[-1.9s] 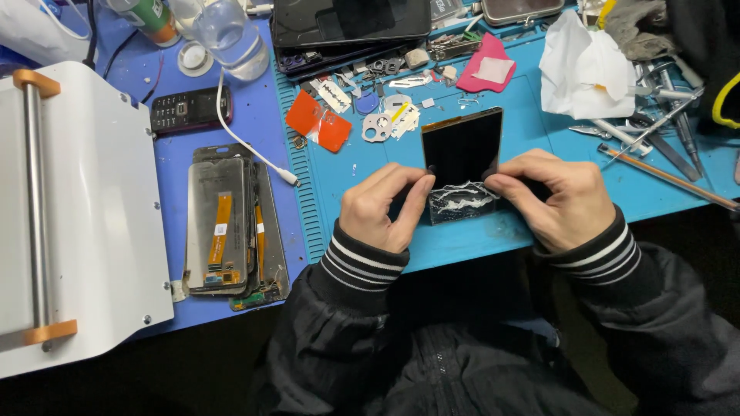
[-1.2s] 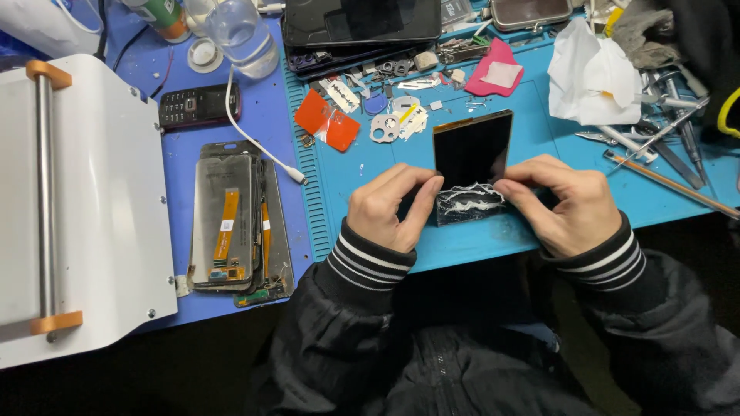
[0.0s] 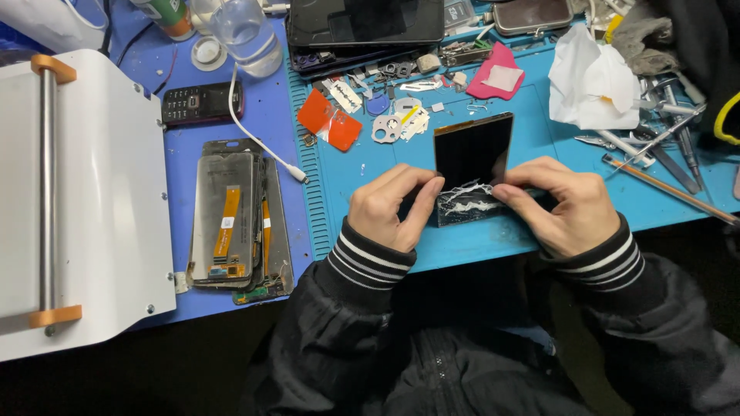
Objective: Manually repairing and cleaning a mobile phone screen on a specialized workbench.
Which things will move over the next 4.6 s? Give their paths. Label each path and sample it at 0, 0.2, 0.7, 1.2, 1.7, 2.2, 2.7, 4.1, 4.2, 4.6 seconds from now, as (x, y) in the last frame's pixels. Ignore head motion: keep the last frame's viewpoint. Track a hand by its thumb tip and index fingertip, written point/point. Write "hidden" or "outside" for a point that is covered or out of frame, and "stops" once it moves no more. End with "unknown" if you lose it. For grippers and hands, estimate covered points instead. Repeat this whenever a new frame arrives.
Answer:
black phone screen panel with glue residue: (473, 171) (472, 173) (469, 173) (474, 175) (465, 160) (441, 179) (438, 173) (447, 199) stops
left hand: (438, 180)/(438, 187) (438, 182)/(437, 188) (442, 180)/(443, 191) (447, 179)/(446, 189) (449, 182)/(438, 186) (451, 200)/(437, 179) (434, 185)/(435, 182) (436, 188)/(430, 175) (434, 187)/(431, 185) (425, 183)/(409, 227)
right hand: (498, 191)/(503, 184) (497, 203)/(502, 194) (491, 183)/(492, 186) (495, 192)/(487, 179) (494, 151)/(485, 171) (473, 166)/(480, 161) (503, 153)/(480, 154) (468, 184)/(464, 180) (472, 185)/(462, 183) (461, 186)/(466, 184)

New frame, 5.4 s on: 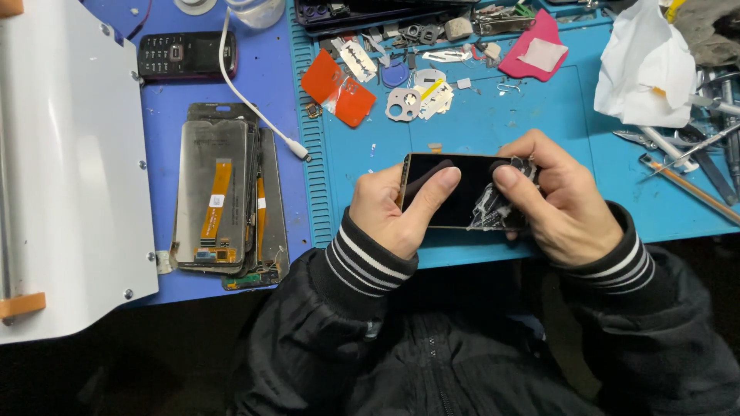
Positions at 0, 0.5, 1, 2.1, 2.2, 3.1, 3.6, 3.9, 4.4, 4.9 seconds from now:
black phone screen panel with glue residue: (467, 192) (469, 191) (471, 191) (467, 192) (471, 194) (468, 193) (458, 170) (473, 179) stops
left hand: (453, 175)/(456, 177) (453, 173)/(453, 188) (455, 176)/(458, 175) (454, 177)/(451, 182) (459, 181)/(445, 199) (449, 173)/(451, 174) (439, 162)/(420, 192) (455, 178)/(421, 217) (459, 179)/(419, 217) (453, 173)/(403, 215)
right hand: (499, 171)/(496, 173) (494, 169)/(500, 179) (481, 176)/(503, 182) (502, 184)/(499, 180) (483, 177)/(505, 184) (492, 194)/(499, 184) (487, 167)/(503, 126) (482, 170)/(512, 150) (476, 182)/(515, 152) (498, 178)/(510, 151)

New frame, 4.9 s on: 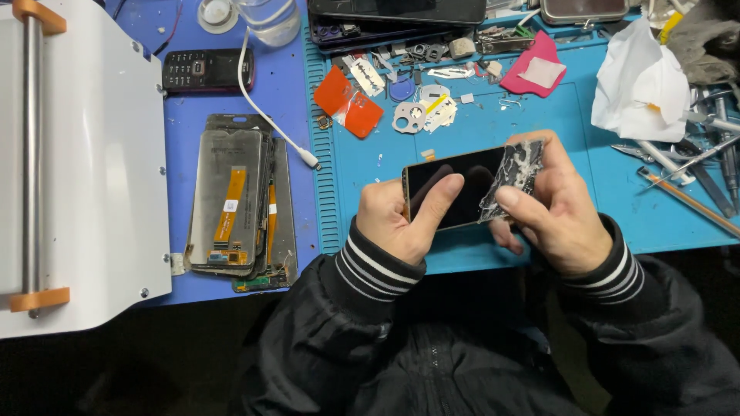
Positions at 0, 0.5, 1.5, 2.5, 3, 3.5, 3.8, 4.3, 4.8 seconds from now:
black phone screen panel with glue residue: (473, 186) (473, 188) (474, 186) (503, 155) (481, 185) (479, 185) (481, 186) (479, 187) (474, 187)
left hand: (456, 182)/(407, 222) (456, 182)/(406, 223) (453, 180)/(413, 220) (458, 166)/(430, 202) (464, 175)/(415, 214) (460, 173)/(420, 214) (463, 180)/(414, 220) (462, 182)/(414, 223) (456, 176)/(417, 216)
right hand: (500, 188)/(511, 162) (489, 199)/(509, 167) (482, 200)/(510, 172) (504, 159)/(542, 133) (502, 201)/(515, 172) (498, 209)/(501, 160) (480, 212)/(507, 167) (473, 222)/(507, 174) (494, 221)/(493, 167)

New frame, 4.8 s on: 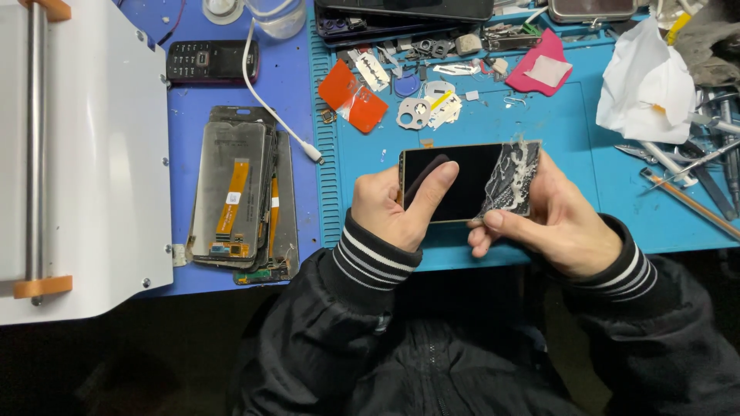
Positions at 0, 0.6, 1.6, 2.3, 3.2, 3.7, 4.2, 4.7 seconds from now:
black phone screen panel with glue residue: (468, 183) (471, 180) (474, 180) (456, 166) (468, 172) (460, 169) (461, 177) (462, 179)
left hand: (451, 170)/(411, 210) (451, 168)/(411, 208) (455, 172)/(410, 213) (435, 159)/(429, 179) (449, 170)/(438, 177) (441, 162)/(405, 201) stops
right hand: (488, 216)/(488, 163) (485, 212)/(487, 158) (477, 217)/(500, 163) (517, 183)/(510, 141) (463, 211)/(488, 134) (483, 221)/(488, 153) (480, 222)/(483, 159) (483, 218)/(485, 151)

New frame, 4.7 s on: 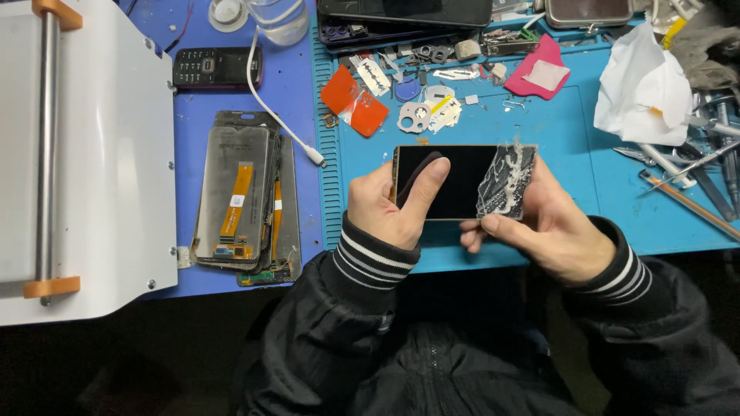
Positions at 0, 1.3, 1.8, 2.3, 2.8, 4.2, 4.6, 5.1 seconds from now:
left hand: (442, 167)/(407, 207) (443, 165)/(429, 191) (451, 166)/(442, 179) (459, 168)/(418, 204) (448, 159)/(408, 200) (439, 160)/(433, 175) (446, 166)/(440, 180) (439, 160)/(420, 192)
right hand: (484, 221)/(485, 154) (489, 216)/(488, 155) (473, 220)/(514, 133) (516, 184)/(495, 137) (580, 148)/(546, 140) (576, 142)/(576, 119) (472, 200)/(486, 140) (504, 198)/(484, 156)

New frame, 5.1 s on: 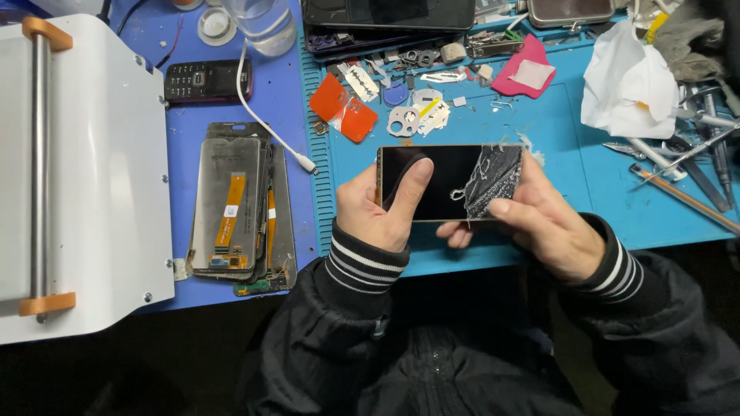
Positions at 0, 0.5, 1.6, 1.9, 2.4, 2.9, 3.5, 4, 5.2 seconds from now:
left hand: (426, 167)/(410, 199) (428, 170)/(420, 196) (428, 170)/(421, 190) (428, 170)/(422, 188) (431, 169)/(411, 200) (434, 175)/(431, 184) (435, 176)/(432, 185) (443, 182)/(431, 202) (431, 172)/(429, 179)
right hand: (492, 202)/(471, 161) (472, 211)/(467, 167) (468, 218)/(463, 159) (478, 219)/(465, 166) (477, 219)/(462, 165) (469, 207)/(490, 168) (468, 212)/(486, 172) (464, 214)/(488, 162) (495, 196)/(485, 173)

